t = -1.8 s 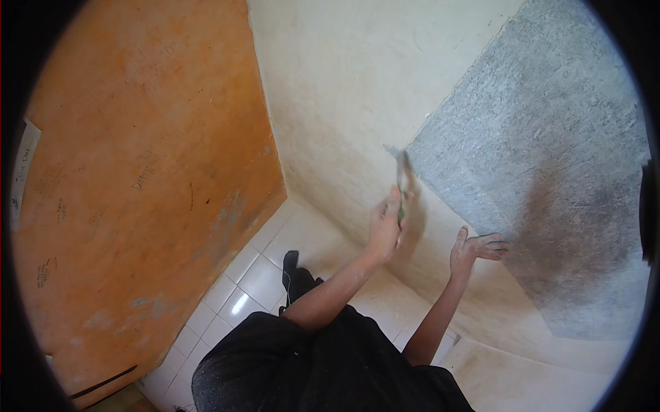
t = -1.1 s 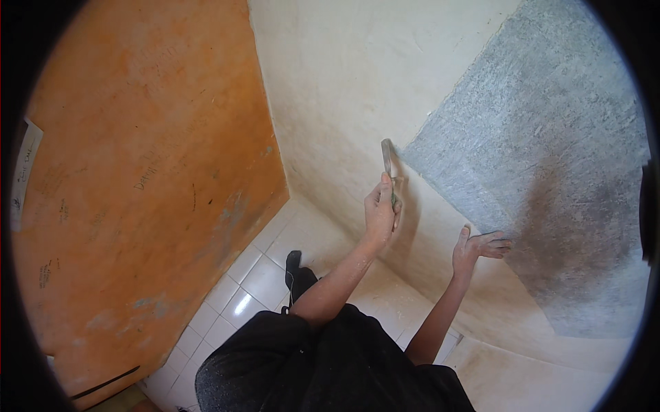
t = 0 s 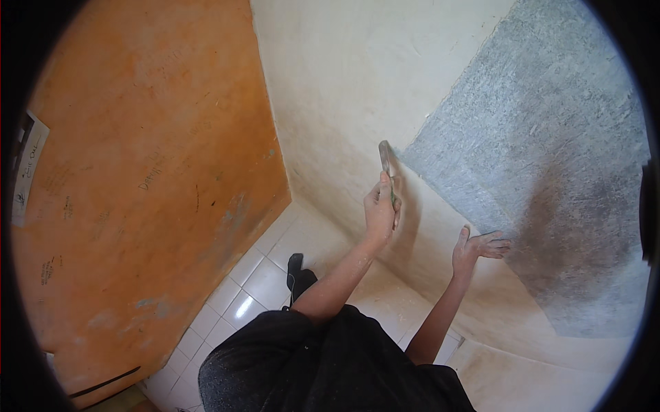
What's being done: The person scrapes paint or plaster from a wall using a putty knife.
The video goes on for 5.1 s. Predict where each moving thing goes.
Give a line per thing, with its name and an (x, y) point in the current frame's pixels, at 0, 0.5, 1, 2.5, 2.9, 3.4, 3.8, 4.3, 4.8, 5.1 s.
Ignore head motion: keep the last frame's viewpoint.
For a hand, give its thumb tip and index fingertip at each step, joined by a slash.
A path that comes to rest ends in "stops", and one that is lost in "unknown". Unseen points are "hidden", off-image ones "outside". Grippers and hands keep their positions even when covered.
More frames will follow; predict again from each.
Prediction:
putty knife with green handle: (389, 173) (396, 179) (401, 182) (369, 171) (358, 173) (367, 176) stops
left hand: (391, 181)/(406, 191) (392, 186)/(404, 193) (395, 186)/(404, 195) (373, 181)/(372, 182) (355, 179)/(362, 190) (359, 180)/(359, 199) stops

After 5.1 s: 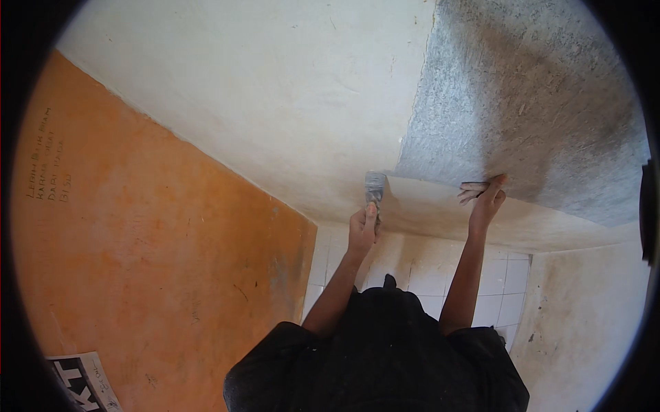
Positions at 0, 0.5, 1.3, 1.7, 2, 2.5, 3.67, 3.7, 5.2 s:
putty knife with green handle: (373, 197) (376, 195) (361, 204) (373, 207) (375, 206) (378, 202) (383, 202) (383, 200) (374, 198)
left hand: (370, 204)/(379, 221) (371, 202)/(378, 219) (355, 206)/(376, 216) (365, 208)/(386, 215) (365, 207)/(387, 215) (368, 203)/(389, 211) (373, 203)/(392, 211) (373, 202)/(392, 211) (364, 199)/(383, 212)

